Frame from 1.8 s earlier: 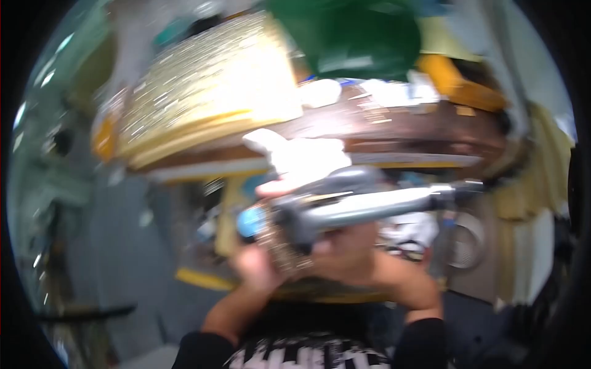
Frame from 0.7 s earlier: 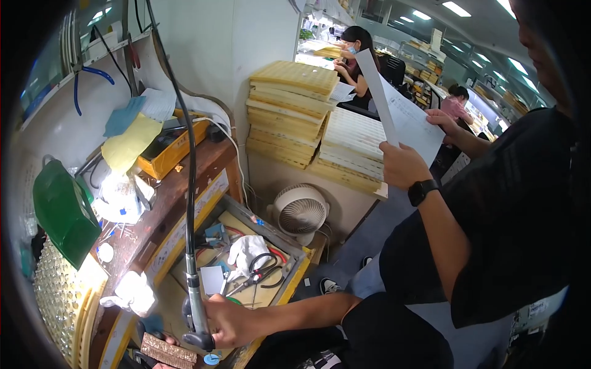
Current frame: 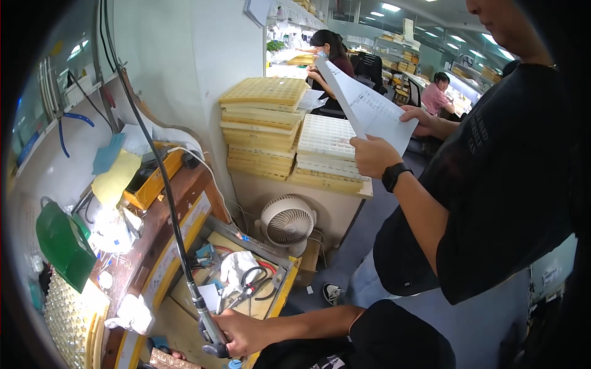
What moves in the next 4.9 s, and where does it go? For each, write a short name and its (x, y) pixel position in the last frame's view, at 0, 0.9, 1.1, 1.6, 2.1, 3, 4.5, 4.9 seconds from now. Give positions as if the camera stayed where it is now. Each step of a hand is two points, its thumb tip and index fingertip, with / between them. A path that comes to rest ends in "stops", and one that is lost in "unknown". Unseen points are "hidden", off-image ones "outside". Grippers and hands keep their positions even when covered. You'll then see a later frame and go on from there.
rotary handpiece with blue polishing wheel: (209, 325) (229, 305) (230, 305) (242, 305) (252, 310) (287, 310) (305, 290) (306, 290)
left hand: (164, 358)/(155, 355) (159, 329)/(166, 323) (161, 326)/(168, 320) (161, 326)/(169, 320) (158, 330)/(166, 323) (160, 343)/(172, 335) (153, 343)/(165, 332) (153, 341)/(165, 329)
right hand: (207, 351)/(209, 337) (231, 323)/(231, 312) (238, 322)/(233, 311) (252, 319)/(244, 310) (262, 320)/(252, 311) (290, 315)/(287, 308) (309, 297)/(310, 291) (309, 295)/(310, 289)

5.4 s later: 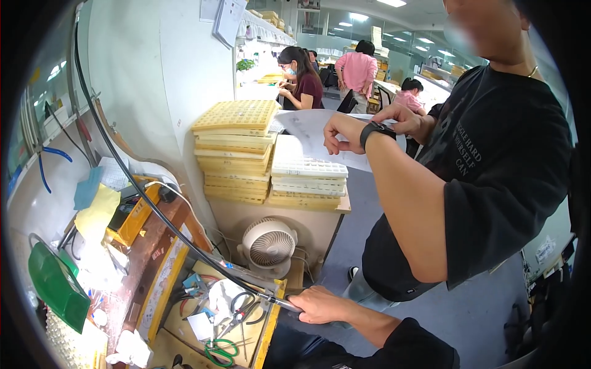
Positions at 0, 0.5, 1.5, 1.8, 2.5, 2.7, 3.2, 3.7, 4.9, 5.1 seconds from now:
rotary handpiece with blue polishing wheel: (296, 309) (297, 308) (299, 314) (298, 321) (305, 326) (302, 328) (233, 358) (137, 338) (145, 346) (144, 339)
left hand: outside/(165, 360) outside/(166, 358) outside/(171, 368) outside outside/(160, 360) outside outside outside/(137, 365) outside/(139, 362) outside/(135, 358)
right hand: (300, 315)/(300, 308) (300, 314)/(299, 306) (304, 321)/(303, 314) (302, 328)/(302, 321) (309, 332)/(307, 326) (308, 338)/(301, 332) outside/(223, 368) (137, 362)/(131, 355) outside/(140, 367) (139, 366)/outside

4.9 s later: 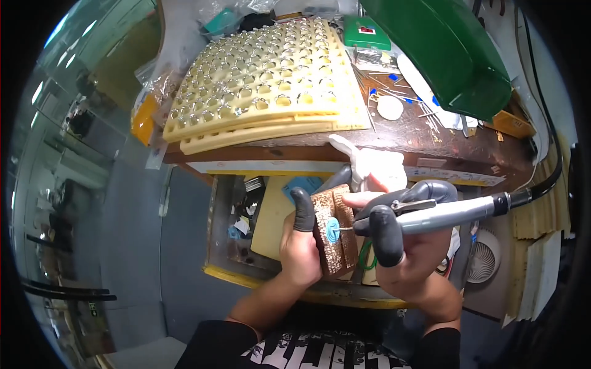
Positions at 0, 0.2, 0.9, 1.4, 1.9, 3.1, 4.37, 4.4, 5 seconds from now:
left hand: (291, 190)/(348, 179) (298, 183)/(347, 171) (303, 184)/(344, 175) (300, 186)/(344, 183) (301, 188)/(334, 175) (299, 189)/(346, 194) stops
right hand: (375, 218)/(371, 203) (380, 206)/(367, 213) (361, 218)/(364, 196) (368, 214)/(370, 192) (359, 222)/(362, 195) (359, 217)/(363, 199) (357, 215)/(362, 198) (359, 215)/(364, 197) (369, 212)/(357, 195)

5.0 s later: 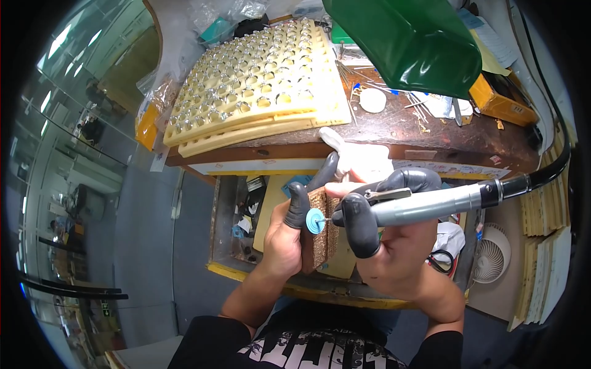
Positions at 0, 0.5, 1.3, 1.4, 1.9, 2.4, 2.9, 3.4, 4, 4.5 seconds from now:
left hand: (283, 191)/(329, 190) (284, 193)/(325, 190) (286, 183)/(338, 173) unknown
right hand: (350, 211)/(338, 194) (350, 208)/(341, 188) (338, 214)/(349, 199) (338, 214)/(348, 200) (350, 207)/(343, 184) (346, 205)/(347, 195) (347, 205)/(340, 183) (340, 206)/(352, 195) (337, 207)/(350, 194) (337, 208)/(351, 190)

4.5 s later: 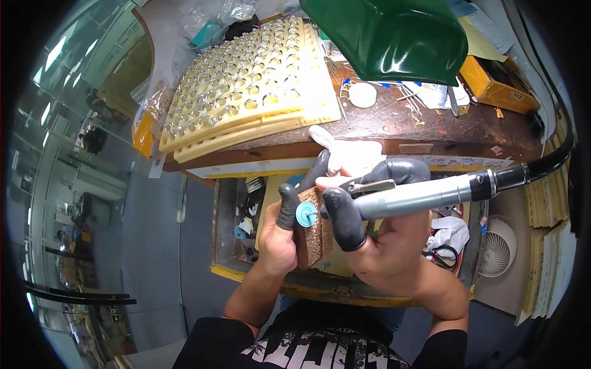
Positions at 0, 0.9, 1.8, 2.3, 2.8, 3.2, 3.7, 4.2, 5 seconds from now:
rotary handpiece with blue polishing wheel: (401, 199) (398, 200) (414, 257) (492, 334) (486, 338) (479, 343) (439, 222) (404, 208) (402, 203)
brown block with rows of small metal pieces: (313, 228) (311, 230) (299, 192) (296, 195) (309, 220) (312, 226) stops
left hand: (273, 195)/(310, 187) (284, 201)/(316, 190) (281, 160)/(305, 156) (266, 171)/(294, 160) (271, 177)/(313, 164) (270, 180)/(322, 169) (270, 187)/(321, 178) (273, 186)/(325, 184) (270, 186)/(319, 188)
right hand: (325, 207)/(339, 188) (334, 209)/(333, 188) (385, 280)/(402, 268) (486, 349)/(492, 338) unknown

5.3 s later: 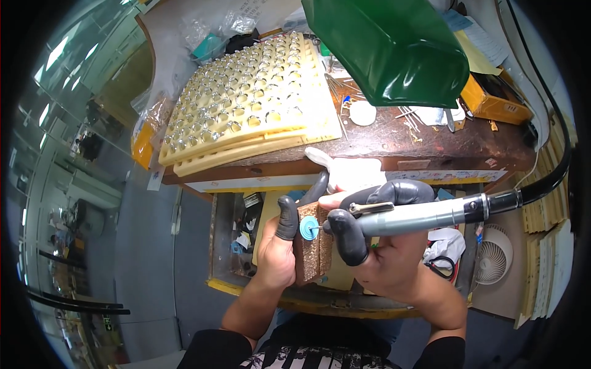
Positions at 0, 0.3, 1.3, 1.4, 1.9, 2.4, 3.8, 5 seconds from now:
rotary handpiece with blue polishing wheel: (402, 219) (401, 219) (399, 218) (397, 218) (390, 219) (388, 219) (386, 217) (383, 217)
left hand: (269, 205)/(316, 205) (269, 203)/(317, 205) (274, 204)/(320, 199) (276, 209)/(316, 197) stops
right hand: (337, 225)/(331, 216) (337, 225)/(331, 216) (338, 225)/(330, 210) (334, 227)/(328, 207) (327, 221)/(329, 208) (322, 224)/(326, 210) (322, 227)/(325, 209) (317, 224)/(326, 203)

